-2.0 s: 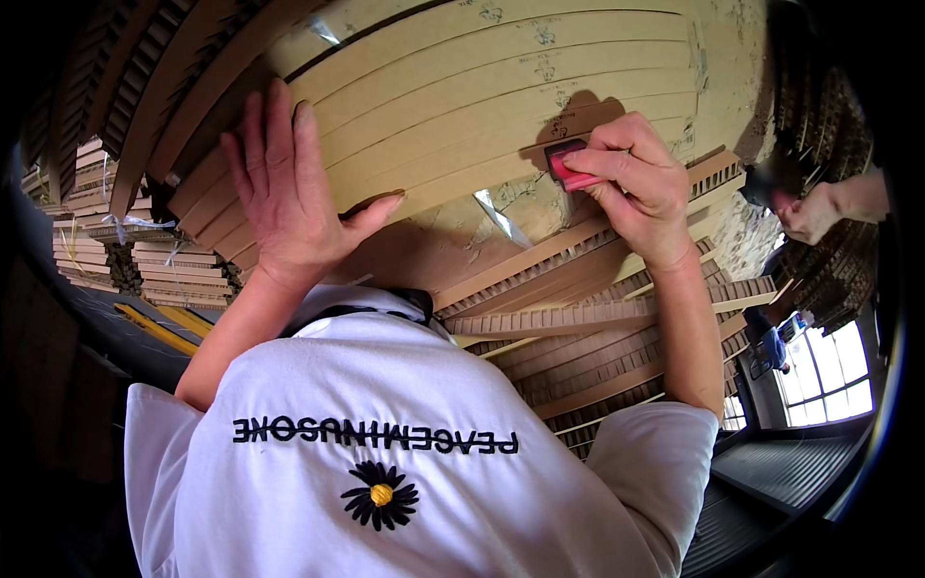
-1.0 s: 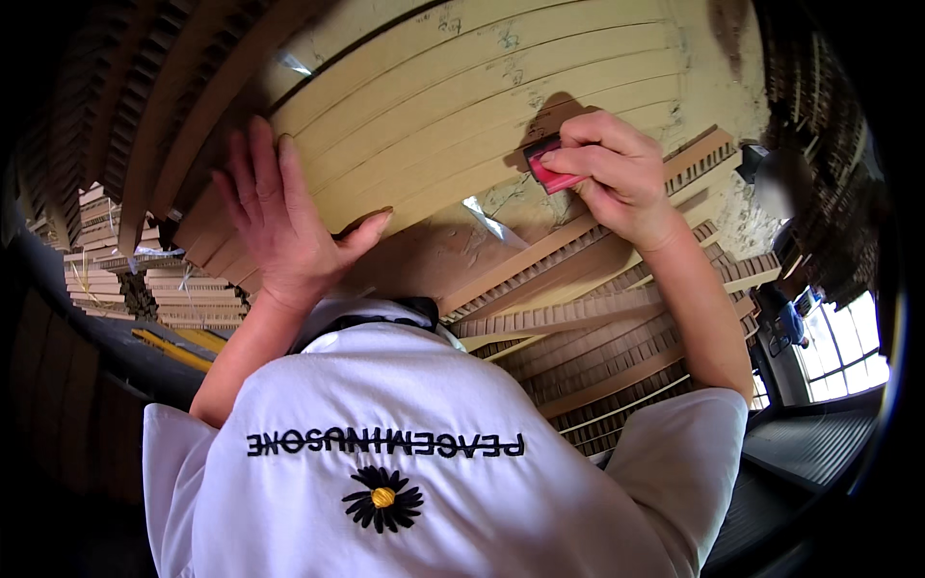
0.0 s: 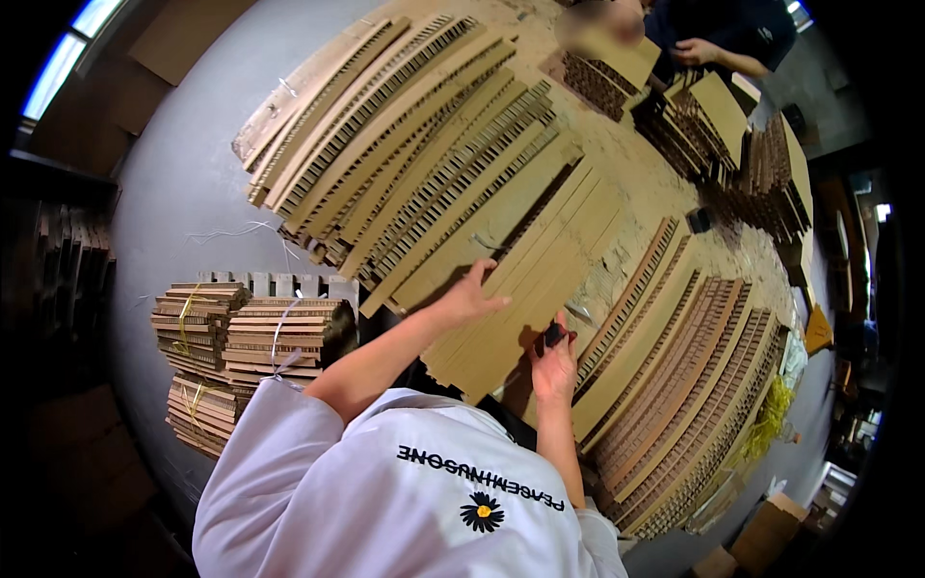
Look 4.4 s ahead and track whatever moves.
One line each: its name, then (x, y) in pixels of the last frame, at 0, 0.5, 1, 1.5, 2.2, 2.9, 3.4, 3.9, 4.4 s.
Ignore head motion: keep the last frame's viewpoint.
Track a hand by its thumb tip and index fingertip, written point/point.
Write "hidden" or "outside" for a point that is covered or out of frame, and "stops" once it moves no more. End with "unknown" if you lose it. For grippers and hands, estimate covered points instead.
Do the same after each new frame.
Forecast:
red hand stamp: (554, 335) (495, 229) (618, 375) (627, 397) (590, 394) (598, 415) (587, 437) (619, 411) (624, 409)
bunch of honeycomb cardboard strips: (528, 282) (458, 186) (469, 180) stops
narrow bunch of honeycomb cardboard strips: (636, 340) (636, 340) (636, 340) (636, 340) (636, 340) (622, 309) (612, 306) (611, 304) (610, 295)
bunch of flat honeycomb cardboard strips: (662, 358) (662, 358) (662, 358) (662, 358) (662, 358) (662, 358) (654, 346) (640, 335) (629, 321)
left hand: (507, 302)/(492, 266) (414, 167)/(420, 122) (572, 358)/(570, 339) (597, 379)/(592, 349) (555, 345)/(544, 321) (580, 368)/(590, 360) (583, 405)/(595, 401) (584, 382)/(590, 371) (624, 377)/(608, 364)
right hand: (564, 334)/(562, 314) (507, 233)/(510, 213) (620, 372)/(623, 369) (631, 399)/(633, 395) (594, 395)/(597, 390) (596, 414)/(599, 411) (588, 438)/(598, 429) (619, 411)/(624, 406) (625, 410)/(634, 402)

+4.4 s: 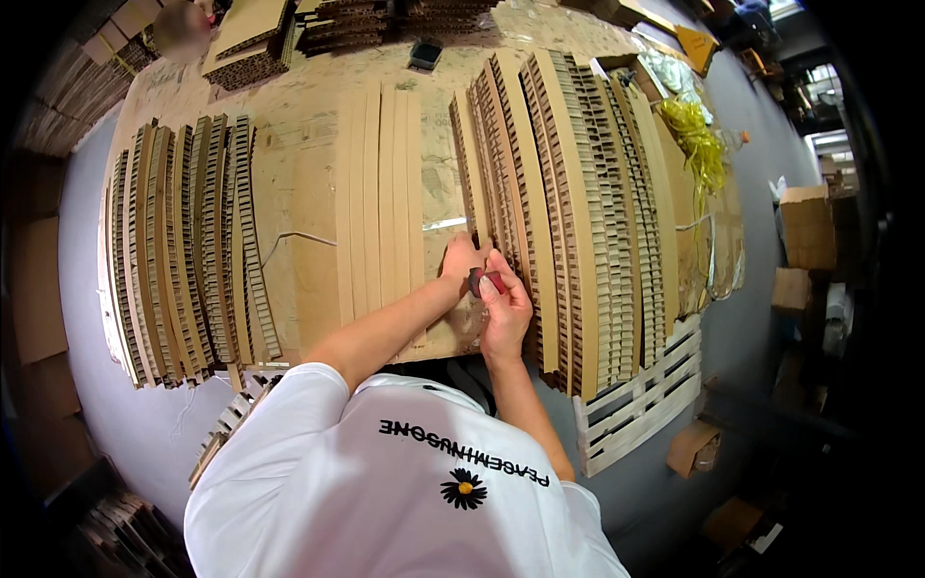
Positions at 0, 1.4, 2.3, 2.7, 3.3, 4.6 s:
red hand stamp: (483, 282) (463, 229) (400, 229) (425, 223) (388, 206) (444, 48)
narrow bunch of honeycomb cardboard strips: (361, 210) (352, 223) (315, 227) (315, 234) (304, 234) (314, 244)
bunch of flat honeycomb cardboard strips: (403, 210) (404, 218) (358, 224) (360, 233) (347, 231) (354, 253)
left hand: (489, 243)/(469, 245) (341, 238)/(323, 223) (318, 255)/(293, 235) (313, 253)/(289, 234) (299, 255)/(276, 242) (301, 267)/(279, 251)
right hand: (483, 282)/(489, 266) (463, 222)/(467, 216) (400, 221)/(405, 221) (427, 217)/(431, 219) (388, 193)/(392, 196) (447, 33)/(456, 32)

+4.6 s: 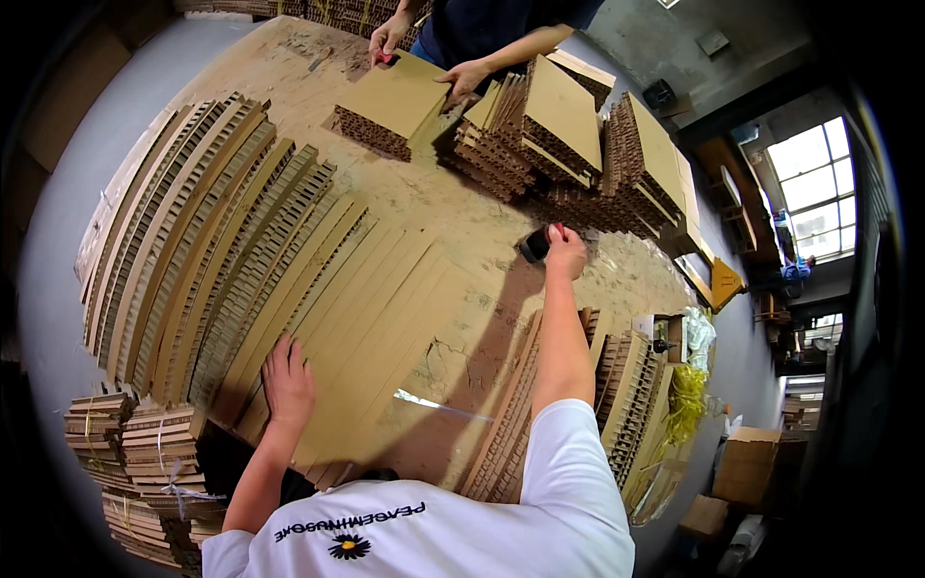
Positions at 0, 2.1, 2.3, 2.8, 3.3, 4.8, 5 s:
red hand stamp: (543, 238) (328, 313) (331, 312) (333, 313) (358, 301) (347, 314) (346, 312)
left hand: (308, 365)/(297, 340) (317, 381)/(295, 350) (317, 382)/(295, 352) (316, 381)/(295, 351) (313, 382)/(309, 357) stops
right hand: (556, 228)/(562, 230) (331, 317)/(322, 307) (337, 318)/(326, 306) (341, 312)/(326, 308) (363, 308)/(353, 295) (352, 317)/(343, 307) (352, 315)/(342, 304)

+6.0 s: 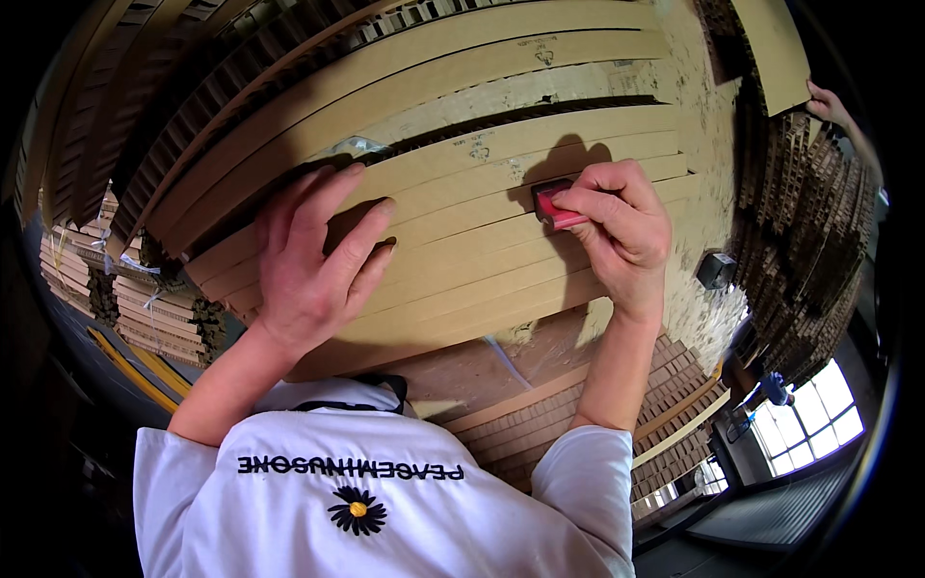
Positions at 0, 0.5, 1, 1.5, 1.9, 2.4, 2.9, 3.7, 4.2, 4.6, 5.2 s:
red hand stamp: (558, 205) (556, 204) (551, 203) (690, 201) (615, 218) (622, 238) (608, 227) (535, 160) (695, 175) (505, 186) (500, 189)
narrow bunch of honeycomb cardboard strips: (422, 195) (422, 195) (422, 195) (422, 195) (408, 158) (403, 133) (354, 90) stops
bunch of flat honeycomb cardboard strips: (451, 289) (451, 289) (451, 289) (451, 289) (451, 289) (451, 289) (474, 275) (396, 245) stops
left hand: (374, 249)/(384, 210) (375, 254)/(377, 193) (348, 257)/(361, 171) (355, 241)/(368, 162) (356, 236)/(365, 149) (332, 241)/(359, 120) (398, 293)/(390, 230) (338, 325)/(322, 237) (342, 318)/(323, 229) (337, 318)/(322, 237) unknown
right hand: (556, 220)/(563, 199) (564, 216)/(562, 196) (557, 207)/(559, 193) (703, 221)/(709, 202) (614, 227)/(625, 217) (622, 242)/(634, 235) (597, 240)/(619, 222) (536, 169)/(535, 156) (703, 191)/(708, 173) (500, 195)/(504, 173) (494, 203)/(498, 179)

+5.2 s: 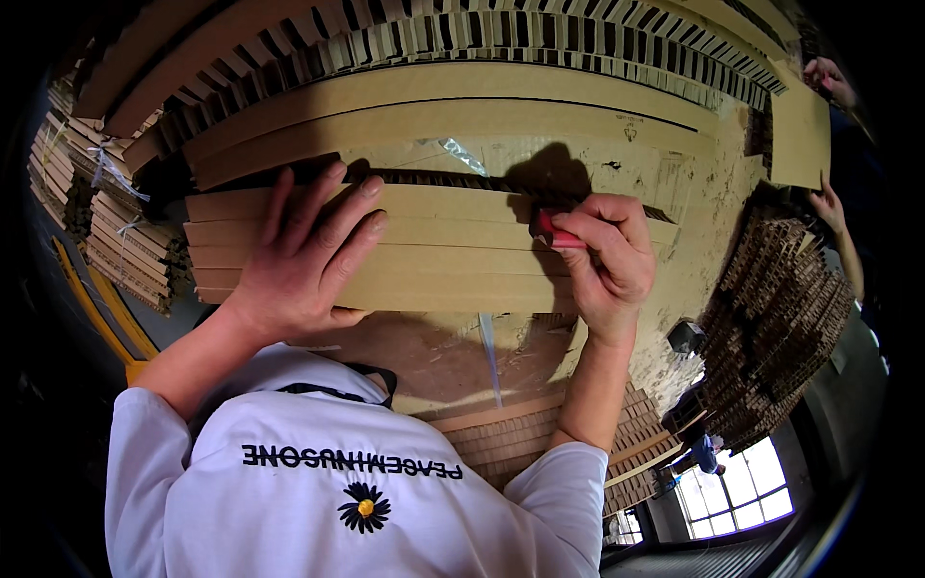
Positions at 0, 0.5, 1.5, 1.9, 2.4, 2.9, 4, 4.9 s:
red hand stamp: (558, 228) (552, 225) (559, 226) (567, 256) (556, 251) (552, 250) (565, 279) (548, 275)
right hand: (547, 238)/(560, 220) (542, 232)/(557, 216) (559, 236)/(579, 219) (561, 262)/(572, 250) (549, 260)/(558, 246) (550, 255)/(553, 242) (556, 289)/(571, 275) (546, 281)/(550, 267)

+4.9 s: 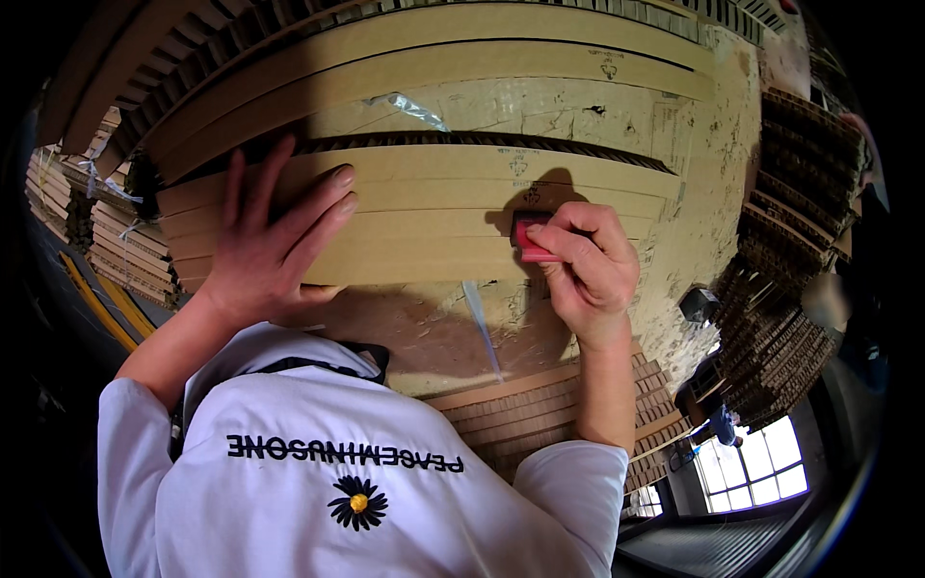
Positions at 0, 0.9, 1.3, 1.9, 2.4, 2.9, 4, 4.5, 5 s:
red hand stamp: (536, 238) (617, 239) (541, 265) (537, 259) (530, 261) (585, 262) (538, 284) stops
right hand: (535, 246)/(537, 229) (598, 252)/(614, 234) (539, 271)/(541, 261) (533, 266)/(537, 252) (530, 264)/(532, 255) (578, 270)/(589, 254) (534, 291)/(541, 280) (541, 295)/(538, 281) (541, 287)/(537, 278)

